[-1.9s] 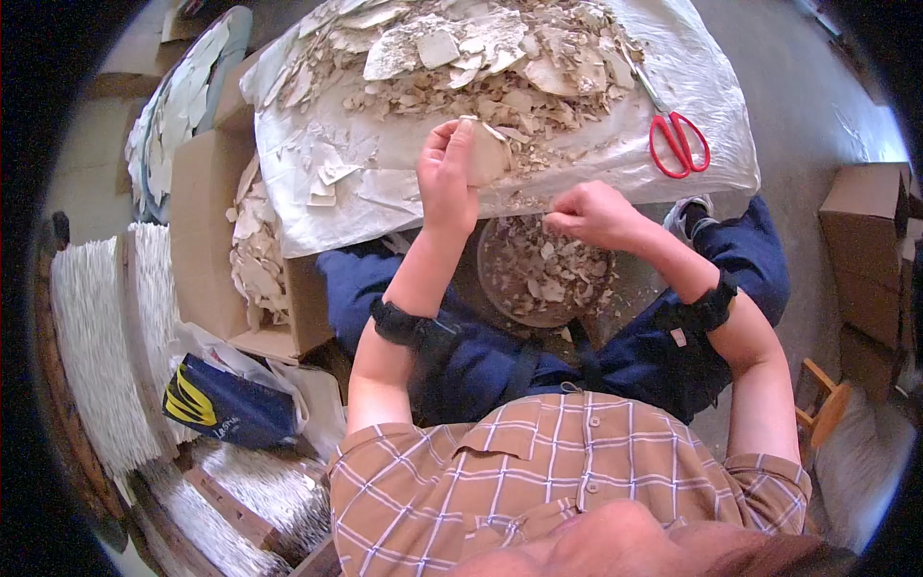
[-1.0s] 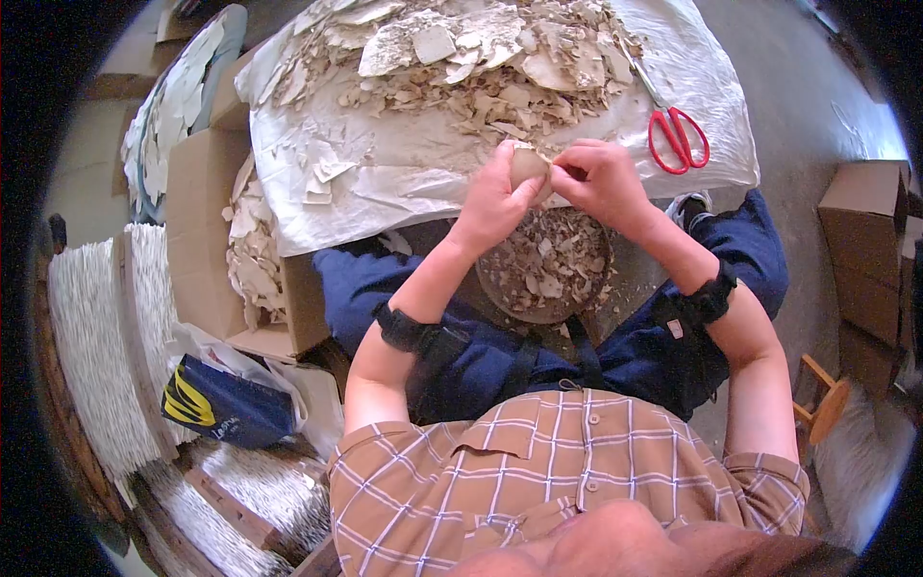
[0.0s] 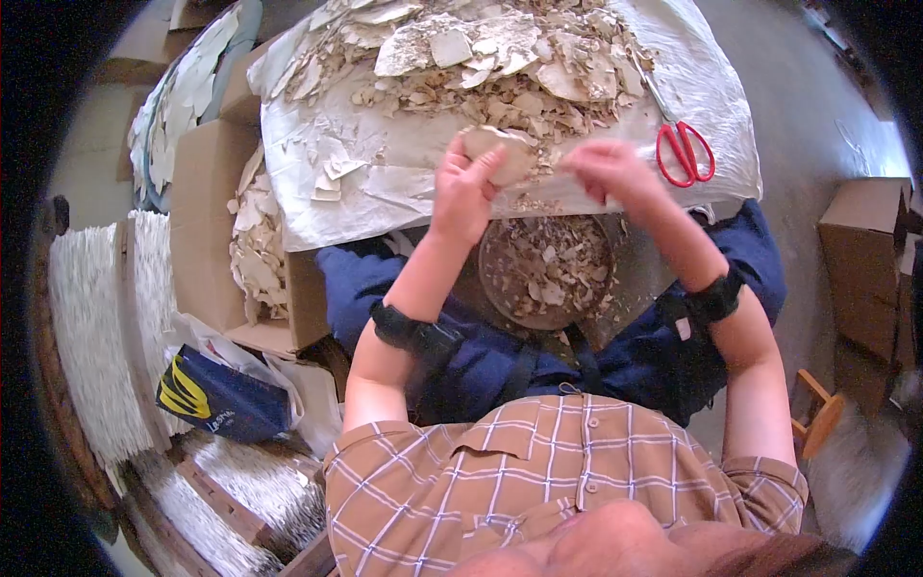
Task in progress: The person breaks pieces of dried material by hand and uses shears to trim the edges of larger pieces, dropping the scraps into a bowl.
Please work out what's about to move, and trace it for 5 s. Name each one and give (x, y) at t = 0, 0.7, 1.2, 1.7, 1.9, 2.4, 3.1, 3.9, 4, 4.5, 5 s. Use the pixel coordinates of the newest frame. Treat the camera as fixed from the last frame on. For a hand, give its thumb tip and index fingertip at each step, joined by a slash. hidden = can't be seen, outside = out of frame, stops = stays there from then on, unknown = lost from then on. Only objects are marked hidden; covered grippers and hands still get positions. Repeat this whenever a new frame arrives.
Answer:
large rounded dried slice: (500, 154) (532, 172) (418, 135) (319, 152) hidden hidden hidden hidden hidden hidden hidden
small brown-edged dried chip: hidden hidden hidden hidden hidden hidden (545, 120) (552, 185) (554, 182) (540, 148) (554, 168)
left hand: (504, 149)/(500, 133) (553, 178)/(534, 159) (402, 124)/(396, 122) (307, 150)/(298, 149) (299, 158)/(274, 168) (537, 120)/(529, 92) (524, 110)/(534, 110) (556, 186)/(552, 188) (555, 181)/(551, 183) (525, 140)/(537, 143) (552, 173)/(557, 177)
right hand: (568, 163)/(569, 177) (568, 180)/(583, 179) (569, 236)/(573, 232) (580, 238)/(578, 235) (583, 235)/(585, 232) (594, 230)/(594, 226) (573, 179)/(580, 169) (561, 193)/(573, 193) (565, 189)/(578, 190) (555, 245)/(573, 239) (572, 168)/(575, 174)

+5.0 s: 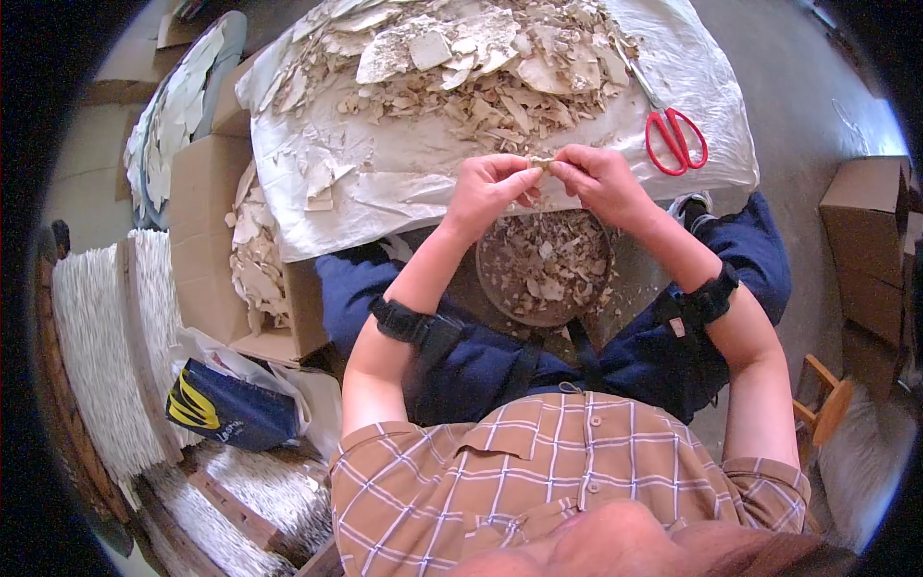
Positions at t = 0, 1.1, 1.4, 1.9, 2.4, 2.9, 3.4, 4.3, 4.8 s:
ragged brown and white dried piece: hidden hidden hidden (529, 143) (527, 144) (535, 150) (545, 157) (533, 155) (537, 163)
left hand: (535, 170)/(541, 174) (357, 145)/(362, 141) (492, 122)/(484, 103) (503, 145)/(514, 131) (525, 156)/(528, 149) (536, 165)/(537, 158) (552, 169)/(543, 179) (523, 163)/(529, 155) (531, 163)/(529, 168)
right hand: (555, 163)/(560, 169) (561, 218)/(566, 216) (570, 217)/(574, 214) (549, 149)/(548, 171) (553, 146)/(546, 146) (554, 158)/(544, 162) (571, 167)/(577, 169) (548, 170)/(539, 169) (549, 173)/(548, 171)

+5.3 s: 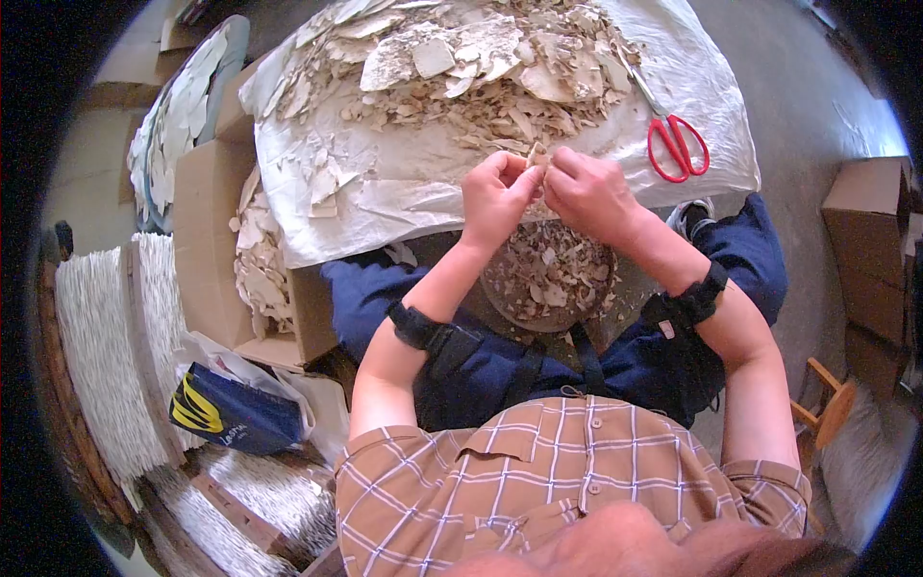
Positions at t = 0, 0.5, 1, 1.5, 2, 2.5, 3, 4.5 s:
red-handled shears: (663, 121) (663, 121) (663, 121) (663, 121) (663, 122) (635, 173) (600, 197) (588, 195)
ragged brown and white dried piece: (535, 159) (499, 143) (531, 161) (518, 164) (508, 162) (517, 162) (538, 165) (531, 161)
left hand: (537, 166)/(530, 171) (489, 135)/(491, 137) (525, 170)/(521, 164) (507, 158)/(508, 158) (493, 155)/(495, 155) (506, 160)/(505, 157) (531, 171)/(533, 168) (530, 170)/(524, 168)
right hand: (549, 185)/(560, 184) (537, 237)/(540, 233) (536, 180)/(547, 196) (570, 260)/(547, 246) (682, 160)/(682, 129) (625, 187)/(629, 156) (593, 219)/(598, 175) (579, 207)/(592, 176)

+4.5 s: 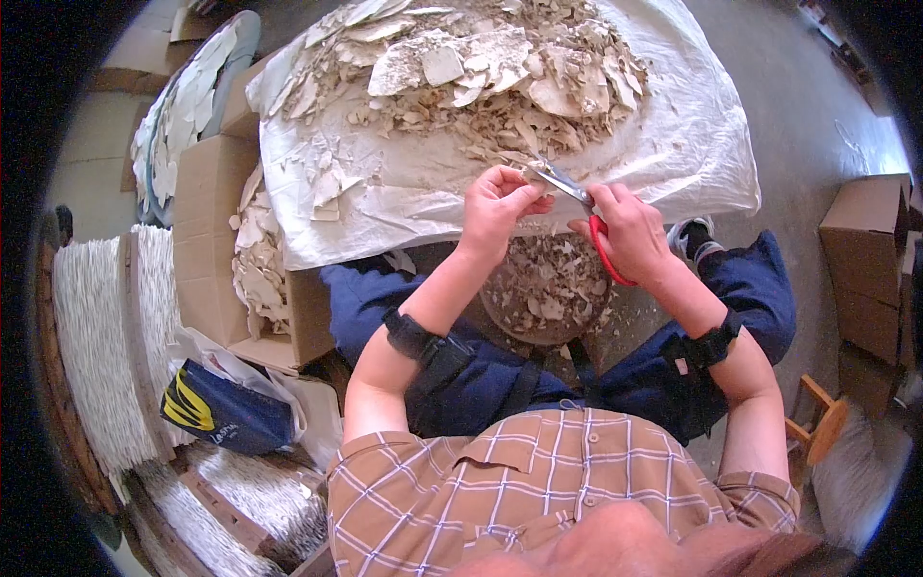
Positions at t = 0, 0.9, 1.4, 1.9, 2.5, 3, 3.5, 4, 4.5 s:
red-handled shears: (591, 211) (570, 218) (652, 183) (719, 147) (585, 174) (579, 178) (570, 201) (584, 184) (604, 176)
ragged brown and white dried piece: (537, 175) (459, 185) hidden hidden hidden hidden hidden hidden hidden
small flat white dried slice: hidden hidden hidden hidden (490, 118) (502, 126) (495, 138) (492, 160) hidden
left hand: (535, 184)/(529, 181) (454, 185)/(453, 185) (365, 173)/(370, 166) (537, 141)/(535, 134) (472, 110)/(481, 108) (497, 128)/(502, 122) (492, 139)/(495, 135) (482, 146)/(485, 138) (518, 162)/(513, 157)
right hand: (582, 223)/(596, 192) (565, 223)/(577, 200) (640, 171)/(637, 186) (687, 131)/(680, 134) (558, 185)/(582, 160) (556, 191)/(579, 160) (547, 205)/(568, 175) (559, 187)/(582, 173) (574, 178)/(598, 161)

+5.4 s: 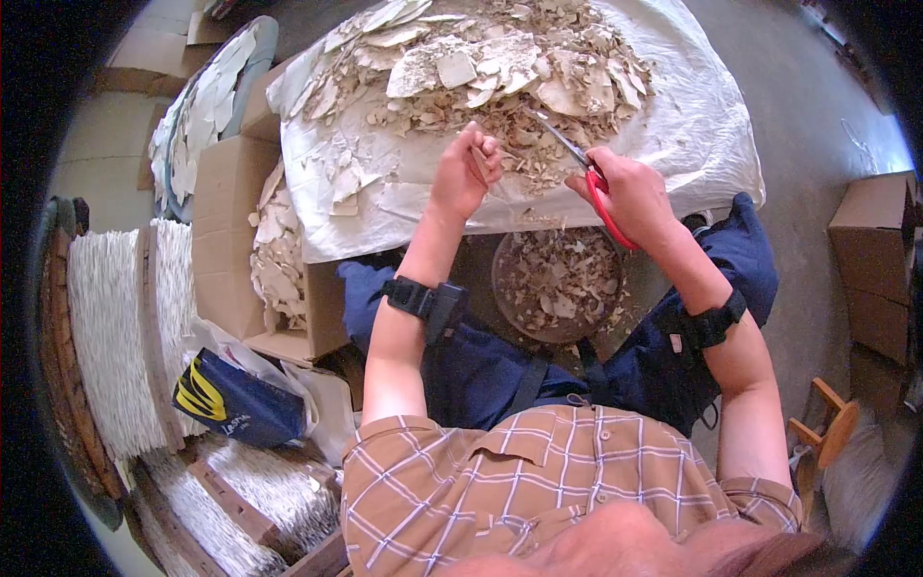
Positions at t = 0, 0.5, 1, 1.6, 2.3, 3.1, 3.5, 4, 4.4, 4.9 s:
red-handled shears: (593, 170) (599, 172) (605, 171) (599, 181) (601, 186) (603, 192) (623, 176) (630, 180) (629, 180) (639, 189)
left hand: (470, 132)/(487, 130) (486, 149)/(495, 138) (465, 144)/(464, 150) (448, 132)/(457, 130) (410, 131)/(425, 128) (242, 221)/(233, 226) (513, 149)/(514, 132) (479, 141)/(491, 136) (484, 139)/(488, 139) (542, 184)/(532, 174)

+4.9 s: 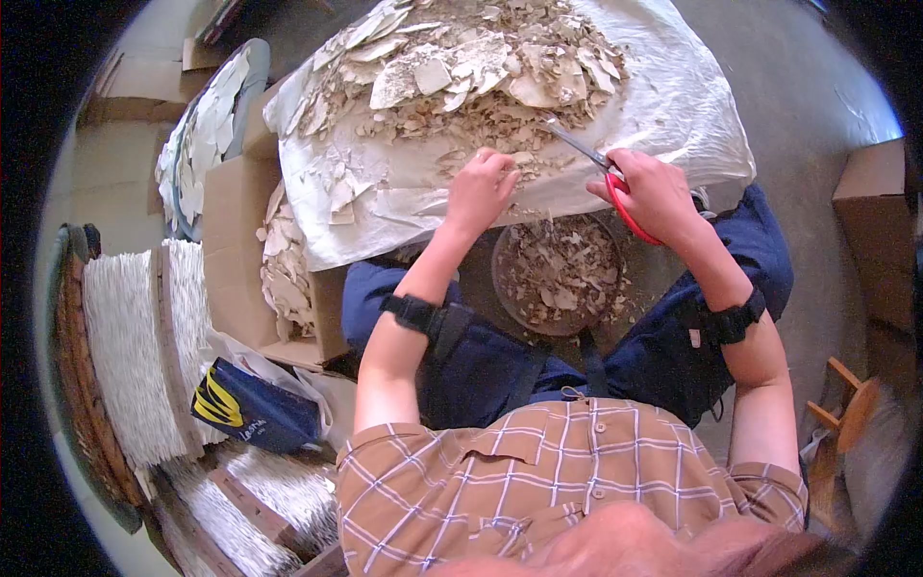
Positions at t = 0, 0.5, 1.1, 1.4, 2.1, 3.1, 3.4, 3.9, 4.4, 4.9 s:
red-handled shears: (610, 170) (618, 168) (608, 173) (603, 174) (590, 172) (573, 161) (569, 159) (570, 170) (569, 176) (551, 179)
small thin dried flake: hidden (512, 129) (496, 124) (502, 136) (509, 139) (507, 132) (511, 140) (503, 140) (505, 148) (476, 160)
left hand: (519, 177)/(509, 168) (510, 134)/(506, 132) (487, 127)/(489, 118) (500, 138)/(500, 129) (502, 146)/(493, 126) (489, 139)/(498, 133) (495, 139)/(504, 137) (491, 140)/(498, 137) (501, 150)/(499, 142) (475, 163)/(478, 154)
right hand: (592, 188)/(619, 170) (600, 183)/(625, 165) (595, 192)/(615, 169) (592, 197)/(609, 170) (576, 199)/(591, 162) (547, 187)/(571, 142) (548, 188)/(570, 142) (553, 193)/(566, 152) (551, 191)/(569, 165) (534, 204)/(549, 165)

